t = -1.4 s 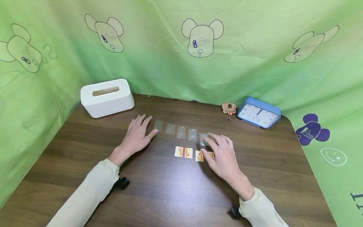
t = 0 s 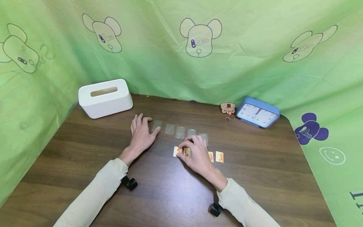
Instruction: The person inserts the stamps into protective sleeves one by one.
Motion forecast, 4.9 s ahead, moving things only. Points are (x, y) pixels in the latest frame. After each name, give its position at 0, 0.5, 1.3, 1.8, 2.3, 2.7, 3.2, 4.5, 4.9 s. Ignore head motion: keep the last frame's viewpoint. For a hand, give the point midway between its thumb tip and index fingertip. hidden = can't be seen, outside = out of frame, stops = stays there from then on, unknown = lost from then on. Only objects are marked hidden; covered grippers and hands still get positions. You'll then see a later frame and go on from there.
orange and yellow stamp: (177, 151) (177, 155) (176, 153) (177, 150) (178, 149) (181, 146) (185, 144) stops
clear plastic sleeve: (157, 125) (157, 125) (157, 125) (160, 123) (163, 121) (169, 129) (176, 134) (177, 140) (178, 141)
left hand: (157, 124) (158, 126) (158, 128) (158, 127) (162, 123) (168, 129) (174, 136) (176, 140) (176, 141)
right hand: (180, 153) (181, 154) (181, 151) (182, 151) (184, 149) (187, 146) (191, 144) stops

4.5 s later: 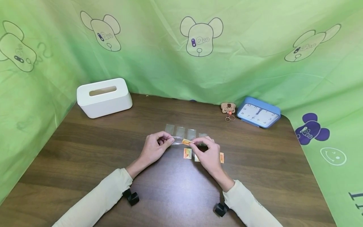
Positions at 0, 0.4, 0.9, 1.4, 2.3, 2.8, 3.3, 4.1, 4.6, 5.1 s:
left hand: (176, 140) (176, 141) (176, 142) (178, 141) (180, 144) stops

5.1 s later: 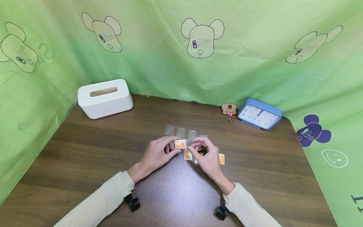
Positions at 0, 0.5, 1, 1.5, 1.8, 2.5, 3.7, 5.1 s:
orange and yellow stamp: (180, 144) (183, 146) (186, 149) (185, 153) (185, 152) (161, 132) (159, 127) (158, 129)
clear plastic sleeve: (181, 144) (183, 146) (186, 149) (185, 152) (184, 151) (161, 132) (159, 127) (158, 128)
left hand: (182, 146) (185, 148) (184, 150) (185, 152) (184, 152) (161, 132) (156, 127) (170, 127)
right hand: (193, 146) (193, 145) (193, 146) (191, 147) (192, 147) (197, 151) (191, 155) (189, 155)

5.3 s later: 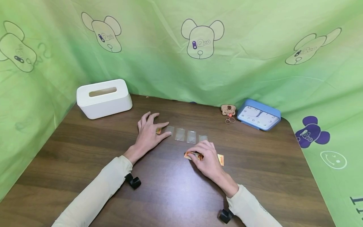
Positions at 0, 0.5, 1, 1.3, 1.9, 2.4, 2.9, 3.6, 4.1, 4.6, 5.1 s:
orange and yellow stamp: (188, 156) (188, 153) (188, 151) (189, 150) (190, 150) (190, 148) (191, 146) (190, 147) (188, 148) (187, 150) (187, 151)
clear plastic sleeve: (170, 131) (168, 130) (169, 127) (169, 128) (173, 136) (179, 144) (181, 147) (182, 148) stops
left hand: (171, 128) (171, 130) (172, 128) (173, 129) (174, 137) (179, 143) (181, 146) (182, 149) stops
right hand: (189, 155) (191, 152) (193, 150) (194, 149) (195, 149) (196, 150) (197, 149) (197, 150) (195, 152) stops

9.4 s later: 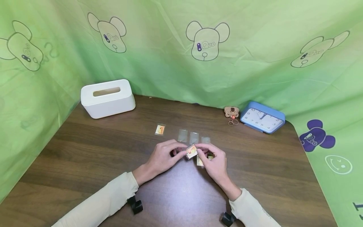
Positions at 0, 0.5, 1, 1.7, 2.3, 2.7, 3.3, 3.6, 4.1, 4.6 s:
orange and yellow stamp: (192, 151) (190, 155) (190, 156) (176, 142) (171, 135) (170, 132) stops
clear plastic sleeve: (192, 151) (190, 155) (190, 155) (176, 142) (171, 135) (170, 132) stops
orange and yellow stamp: (200, 161) (200, 161) (200, 161) (200, 161) (200, 161) (200, 161) (200, 161) (200, 161) (198, 160) (199, 153)
left hand: (189, 152) (191, 153) (190, 155) (176, 142) (170, 134) (169, 132) (169, 131) (169, 131) (171, 131) (181, 132)
right hand: (199, 149) (197, 151) (195, 152) (203, 152) (203, 158) (203, 160) (203, 161) (203, 160) (203, 157) (208, 154)

